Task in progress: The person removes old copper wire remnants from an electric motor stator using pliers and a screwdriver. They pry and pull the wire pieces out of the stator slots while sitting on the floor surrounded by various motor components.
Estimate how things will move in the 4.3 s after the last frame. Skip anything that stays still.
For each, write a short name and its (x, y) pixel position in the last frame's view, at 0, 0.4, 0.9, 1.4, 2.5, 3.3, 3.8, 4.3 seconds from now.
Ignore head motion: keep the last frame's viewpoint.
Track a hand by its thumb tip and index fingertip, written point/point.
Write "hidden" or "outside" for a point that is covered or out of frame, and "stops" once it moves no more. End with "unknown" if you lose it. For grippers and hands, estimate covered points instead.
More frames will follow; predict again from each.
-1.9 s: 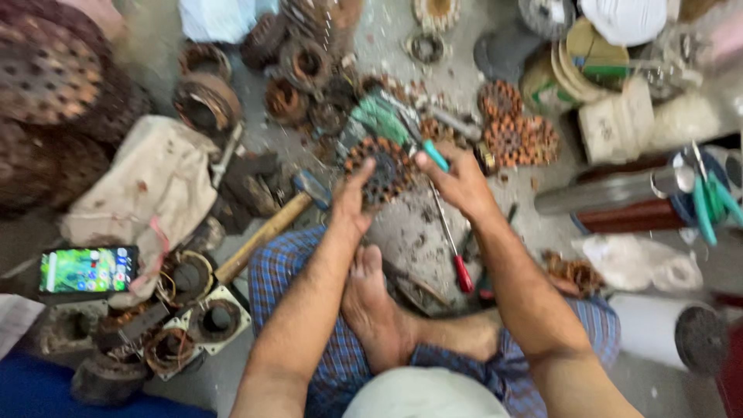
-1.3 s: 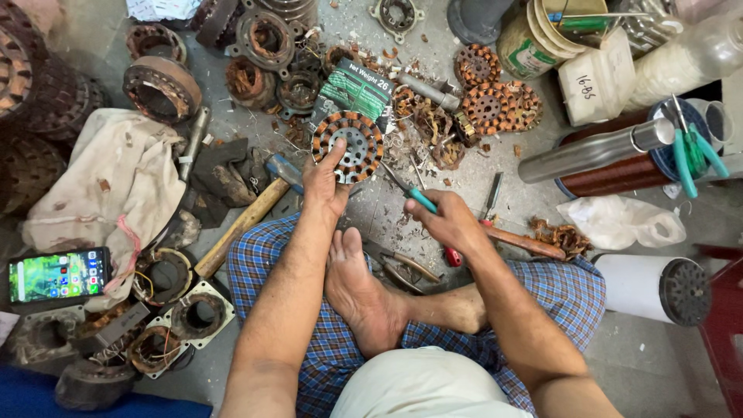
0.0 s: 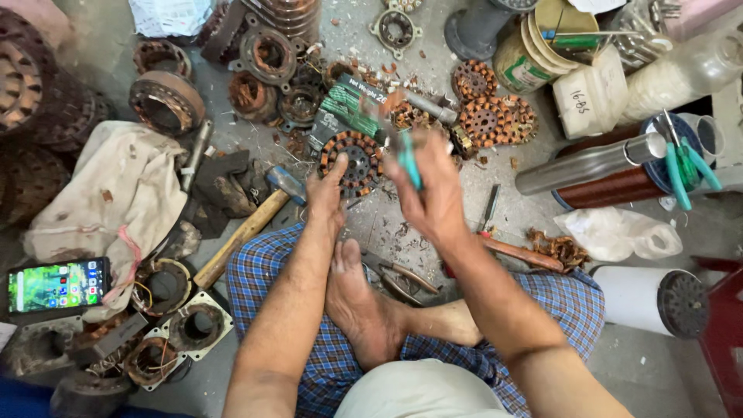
round motor stator with copper windings: (352, 164) (348, 158) (345, 151) (348, 152) (345, 153) (358, 156) (361, 144) (356, 153)
teal-handled needle-nose pliers: (403, 145) (361, 27) (399, 203) (391, 204) (392, 150) (420, 194) (395, 206) (389, 213)
left hand: (344, 156)/(339, 150) (340, 153)/(342, 153) (341, 150)/(324, 147) (344, 150)/(337, 142) (345, 156)/(333, 145) (354, 162)/(340, 149) (350, 153)/(351, 140) (359, 156)/(336, 146)
right hand: (391, 165)/(398, 164) (358, 41)/(367, 45) (395, 216)/(405, 229) (395, 204)/(394, 227) (385, 166)/(397, 177) (415, 206)/(423, 214) (400, 207)/(394, 229) (386, 225)/(401, 226)

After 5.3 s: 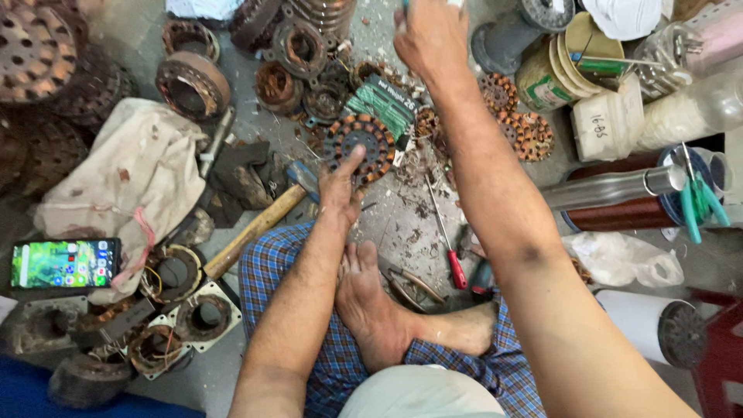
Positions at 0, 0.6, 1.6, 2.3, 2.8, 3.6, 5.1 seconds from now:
teal-handled needle-nose pliers: (405, 3) (413, 206) (446, 190) (415, 105) (417, 146) (419, 199) hidden
left hand: (361, 154)/(336, 152) (363, 150)/(341, 148) (370, 155)/(348, 153) (369, 150)/(348, 147) (368, 151)/(347, 144) (374, 153)/(350, 147) (366, 149)/(356, 144)
right hand: (402, 17)/(404, 14) (408, 220)/(411, 226) (425, 200)/(428, 205) (406, 115)/(410, 118) (389, 1)/outside (417, 211)/(421, 221) unknown

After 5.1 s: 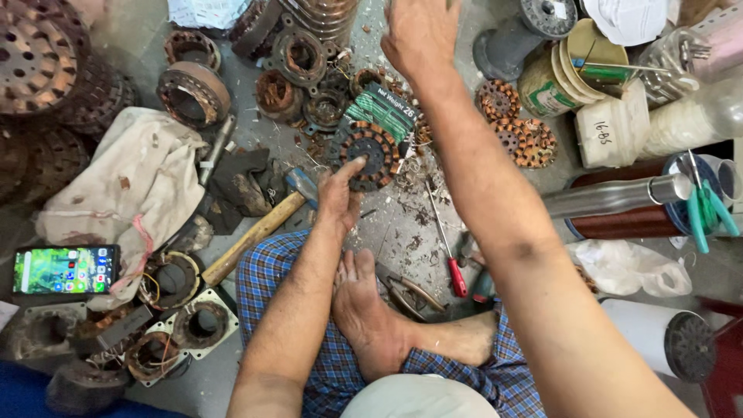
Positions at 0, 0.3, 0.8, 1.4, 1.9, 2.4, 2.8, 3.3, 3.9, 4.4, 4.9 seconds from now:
round motor stator with copper windings: (366, 157) (363, 155) (365, 160) (382, 169) (365, 159) (366, 163) (357, 152) (360, 156) (375, 159) (363, 159) (361, 156)
teal-handled needle-nose pliers: hidden (416, 137) (419, 210) (414, 222) (473, 212) (400, 1) (423, 169) (425, 210) (413, 215) (432, 204) hidden
left hand: (361, 160)/(353, 154) (367, 157)/(350, 156) (373, 167)/(357, 160) (388, 175)/(374, 169) (369, 164)/(332, 169) (372, 166)/(350, 154) (367, 159)/(334, 142) (370, 164)/(340, 141) (373, 167)/(359, 145) (366, 163)/(339, 148) (367, 163)/(330, 145)

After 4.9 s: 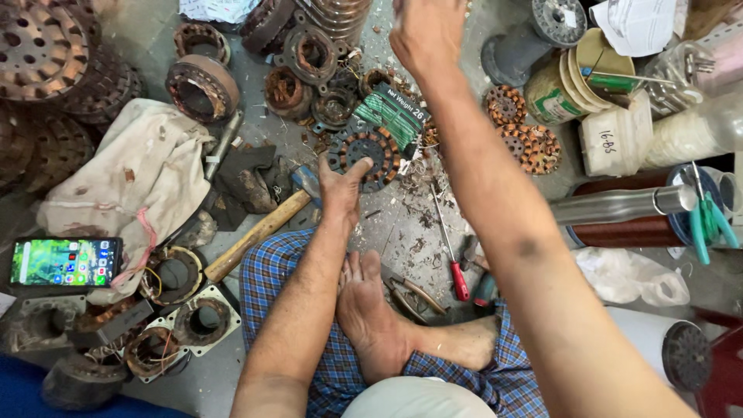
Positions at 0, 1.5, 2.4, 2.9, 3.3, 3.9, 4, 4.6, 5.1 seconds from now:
teal-handled needle-nose pliers: hidden (423, 221) (430, 210) (429, 190) (429, 175) (412, 222) (412, 211) (460, 168) (417, 37)
left hand: (371, 164)/(334, 145) (380, 165)/(354, 147) (373, 162)/(348, 151) (373, 160)/(350, 143) (374, 155)/(349, 145) (379, 162)/(361, 145) (380, 163)/(361, 147) (368, 163)/(347, 149) (374, 155)/(335, 156)

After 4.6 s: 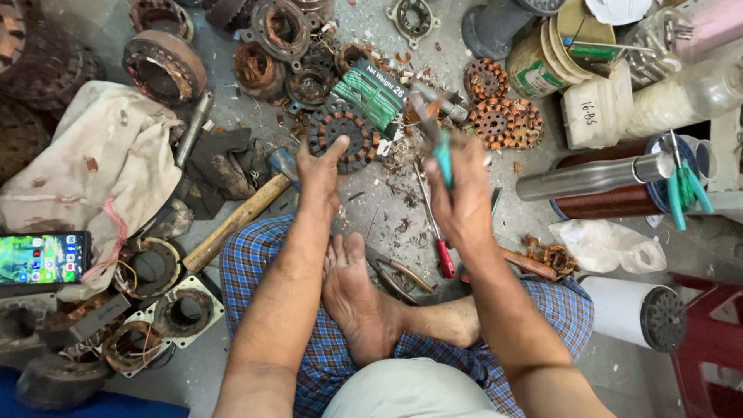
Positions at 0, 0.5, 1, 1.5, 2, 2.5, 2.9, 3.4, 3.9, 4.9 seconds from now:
round motor stator with copper windings: (344, 137) (341, 130) (346, 132) (355, 126) (343, 135) (337, 126) (343, 129) (357, 134) (359, 138) (364, 139)
teal-handled needle-nose pliers: (439, 144) (390, 5) (410, 187) (396, 188) (427, 135) (394, 36) (406, 186) (396, 195) stops
left hand: (346, 143)/(324, 130) (351, 135)/(311, 137) (353, 136)/(329, 126) (356, 135)/(343, 120) (350, 143)/(328, 131) (346, 131)/(325, 124) (349, 134)/(322, 128) (361, 139)/(347, 125) (363, 139)/(353, 131) (367, 145)/(359, 138)
right hand: (427, 159)/(426, 154) (389, 33)/(393, 20) (407, 199)/(405, 203) (406, 194)/(394, 210) (411, 149)/(412, 144) (388, 58)/(390, 62) (401, 200)/(403, 203) (401, 201)/(394, 215) (404, 207)/(395, 221) (387, 207)/(391, 219)

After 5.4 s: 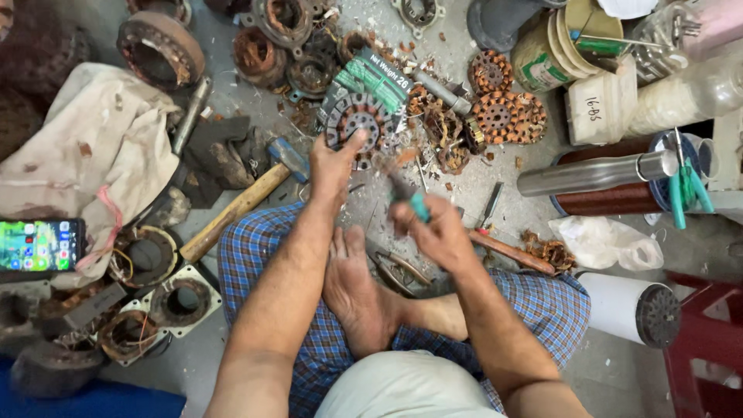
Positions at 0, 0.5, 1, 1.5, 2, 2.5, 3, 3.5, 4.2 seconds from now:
round motor stator with copper windings: (359, 130) (356, 135) (427, 178) (494, 236) (388, 187) (383, 181) (385, 172) (388, 176) (394, 178)
teal-handled needle-nose pliers: (410, 197) outside (489, 159) (525, 241) (436, 212) (441, 202) stops
dark rusty metal pliers: (392, 267) (392, 267) (392, 267) (392, 267) (392, 267) (389, 268) (397, 212) (400, 210) (388, 216)
left hand: (364, 133)/(350, 125) (359, 136)/(326, 121) (417, 168)/(412, 148) (496, 245)/(484, 236) (390, 184)/(375, 165) (380, 194)/(376, 168) (381, 186)/(381, 163) (382, 190)/(391, 166) (385, 188)/(395, 168)
right hand: (395, 206)/(391, 218) outside (463, 173)/(466, 164) (522, 242)/(514, 241) (431, 229)/(441, 221) (415, 285)/(417, 274) (409, 241)/(415, 239) (414, 238)/(424, 227) (386, 236)/(397, 229)

